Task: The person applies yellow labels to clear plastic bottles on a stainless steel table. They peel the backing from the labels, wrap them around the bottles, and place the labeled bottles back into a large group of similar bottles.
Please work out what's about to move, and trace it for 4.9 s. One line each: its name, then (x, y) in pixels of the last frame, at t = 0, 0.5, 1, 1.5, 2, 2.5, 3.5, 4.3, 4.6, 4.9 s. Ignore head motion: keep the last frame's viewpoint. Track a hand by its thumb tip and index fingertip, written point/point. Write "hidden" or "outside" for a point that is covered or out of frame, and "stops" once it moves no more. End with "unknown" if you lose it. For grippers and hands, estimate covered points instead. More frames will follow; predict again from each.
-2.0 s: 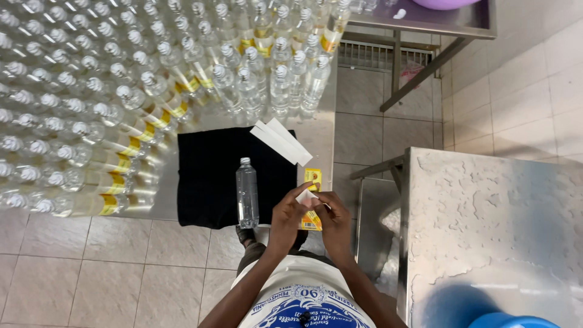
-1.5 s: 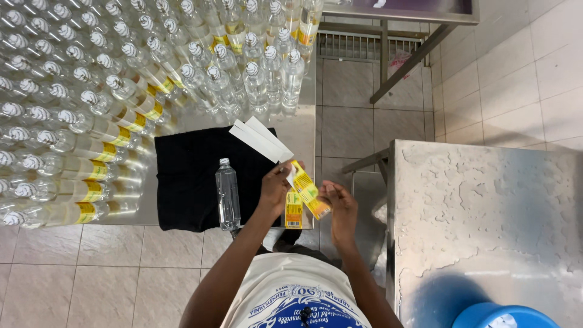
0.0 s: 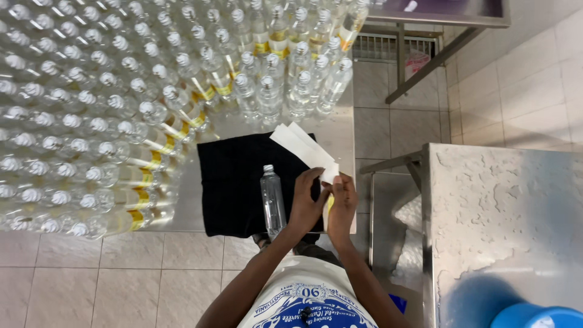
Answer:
clear plastic bottle: (272, 201) (272, 201) (272, 201) (272, 201) (272, 201) (274, 194) (223, 182) hidden hidden hidden
clear plastic bottle: (271, 102) (271, 102) (271, 102) (271, 102) (271, 102) (271, 102) (271, 102) (271, 102) (273, 101) (279, 179)
yellow label: (330, 175) (280, 193) (277, 216) (276, 218) (276, 217) (279, 215) (222, 195) hidden hidden hidden
left hand: (329, 189)/(322, 170) (268, 192)/(268, 189) (268, 217)/(266, 222) (268, 217)/(265, 223) (268, 218)/(265, 223) (257, 228)/(244, 214) (221, 202)/(197, 172) (185, 219)/(182, 207) (213, 209)/(213, 197) (246, 208)/(247, 197)
right hand: (337, 176)/(329, 179) (299, 205)/(297, 203) (289, 215)/(291, 216) (289, 218)/(291, 217) (285, 219)/(287, 218) (273, 228)/(303, 206) (213, 198)/(222, 171) (256, 126)/(265, 117) (261, 109)/(286, 95) (270, 184)/(289, 174)

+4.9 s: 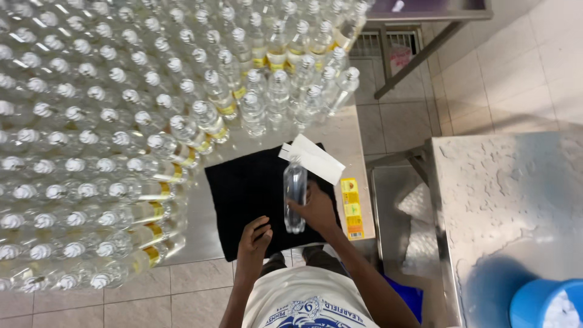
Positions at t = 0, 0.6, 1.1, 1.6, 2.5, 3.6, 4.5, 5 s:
clear plastic bottle: (295, 195) (301, 209) (295, 210) stops
yellow label: (352, 209) (351, 203) (353, 216) (328, 224) (271, 248) (297, 238) (310, 244) (255, 248)
left hand: (269, 232)/(267, 219) (319, 236)/(318, 226) (336, 230)/(331, 221) (323, 229)/(320, 223) (243, 246)/(242, 235) (281, 245)/(284, 237) (300, 243)/(300, 237) (235, 267)/(235, 259)
right hand: (288, 202)/(303, 189) (343, 247)/(347, 224) (389, 233)/(383, 223) (328, 241)/(334, 221) (275, 264)/(275, 233) (292, 251)/(292, 228) (305, 242)/(298, 234) (289, 238)/(292, 240)

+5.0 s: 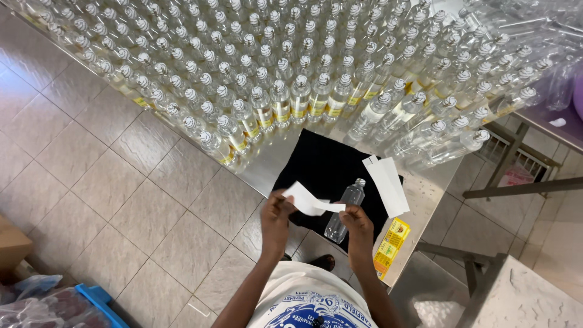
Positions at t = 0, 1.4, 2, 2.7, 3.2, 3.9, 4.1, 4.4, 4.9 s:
yellow label: (308, 201) (376, 243) (481, 262) (390, 216) (365, 216) (342, 226) stops
white backing strip: (330, 207) (372, 224) (382, 180) (391, 186) stops
left hand: (291, 197)/(293, 192) (378, 212)/(372, 233) (384, 157)/(366, 144) (386, 214)/(382, 208) (352, 212)/(345, 187) (338, 220)/(330, 222) stops
right hand: (340, 213)/(340, 216) (388, 230)/(382, 228) (495, 278)/(492, 277) (410, 242)/(414, 231) (385, 222)/(382, 228) (354, 230)/(353, 233) stops

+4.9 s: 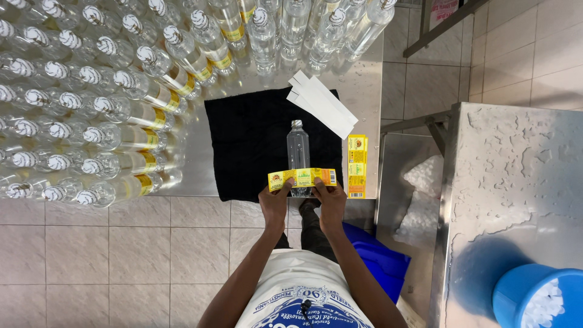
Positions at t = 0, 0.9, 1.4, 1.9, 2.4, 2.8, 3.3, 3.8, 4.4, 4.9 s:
clear plastic bottle: (299, 157) (299, 157) (289, 164) (259, 180) (238, 112) (246, 64) (240, 40) (240, 40) hidden hidden
clear plastic bottle: (369, 30) (369, 30) (369, 30) (369, 30) (369, 30) (369, 30) (369, 30) (369, 30) (369, 43) (370, 64)
bunch of clear plastic bottles: (306, 31) (306, 31) (306, 31) (306, 31) (306, 31) (306, 31) (306, 31) (306, 31) (312, 32) (324, 43)
yellow label: (302, 178) (300, 177) (303, 183) (280, 190) (248, 125) (246, 79) (244, 62) (244, 62) hidden hidden
left hand: (297, 177)/(290, 184) (296, 179)/(287, 180) (307, 193)/(281, 181) (292, 191)/(266, 160) (244, 137)/(208, 105) (219, 173)/(209, 156) (236, 167)/(233, 155) (290, 64)/(256, 40) (254, 30)/(259, 17) (283, 27)/(290, 15)
right hand: (316, 178)/(318, 176) (291, 186)/(318, 173) (299, 197)/(318, 177) (276, 202)/(286, 166) (235, 127)/(250, 98) (230, 75)/(251, 69) (252, 77)/(246, 68) (425, 29)/(410, 18) (382, 19)/(364, 14) (382, 46)/(368, 38)

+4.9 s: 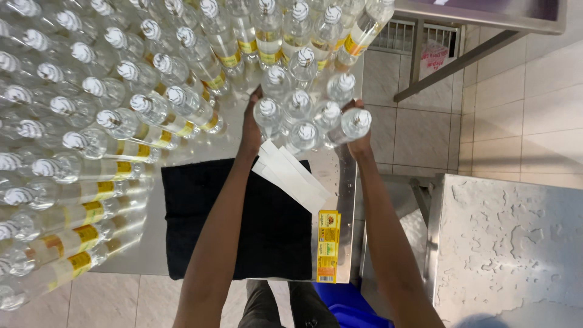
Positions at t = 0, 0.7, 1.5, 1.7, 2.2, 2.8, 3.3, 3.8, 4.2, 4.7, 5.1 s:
clear plastic bottle: (349, 128) (364, 150) (364, 150) (364, 150) (364, 150) (358, 162) (254, 230) (248, 236) stops
bunch of clear plastic bottles: (299, 108) (313, 120) stops
yellow label: (328, 246) (328, 246) (333, 240) (332, 245) (302, 251) (258, 263) (237, 266) (212, 271) (200, 275) (233, 278) (257, 286)
left hand: (252, 95)/(262, 82) (305, 64)/(316, 70) (270, 90)/(272, 80) (234, 170)/(241, 159) (302, 252)/(303, 243) (248, 272)/(241, 259) (216, 270)/(222, 266) (197, 273)/(206, 270) (178, 275)/(188, 261) (212, 285)/(222, 268) (242, 290)/(244, 276)
right hand: (363, 109)/(348, 100) (359, 202)/(376, 169) (319, 280)/(326, 260) (331, 282)/(331, 270) (342, 276)/(335, 263) (343, 161)/(372, 145) (246, 247)/(259, 241) (207, 264)/(214, 241) (180, 292)/(181, 266) (219, 295)/(216, 271) (246, 302)/(242, 283)

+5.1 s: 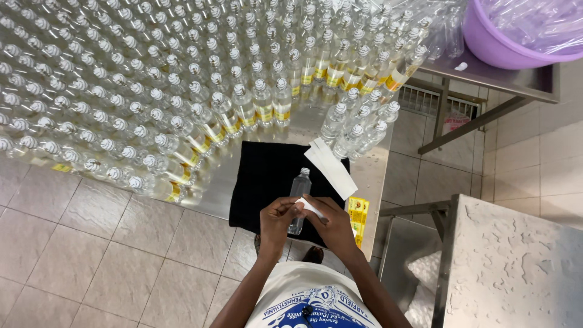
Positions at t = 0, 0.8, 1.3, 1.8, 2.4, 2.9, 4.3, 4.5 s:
yellow label: (310, 209) (313, 215) (307, 219) (306, 226) (304, 226) (302, 218) (345, 215) (351, 230)
left hand: (301, 204)/(302, 199) (302, 196)/(307, 195) (304, 199)/(308, 195) (305, 209)/(310, 204) (301, 206)/(306, 204) (299, 201)/(304, 198) (334, 223)/(336, 210) (351, 222)/(350, 205)
right hand: (303, 211)/(304, 196) (312, 195)/(308, 188) (312, 196)/(310, 193) (314, 202)/(314, 206) (309, 203)/(307, 200) (317, 201)/(316, 202) (355, 218)/(351, 216) (354, 216)/(351, 214)

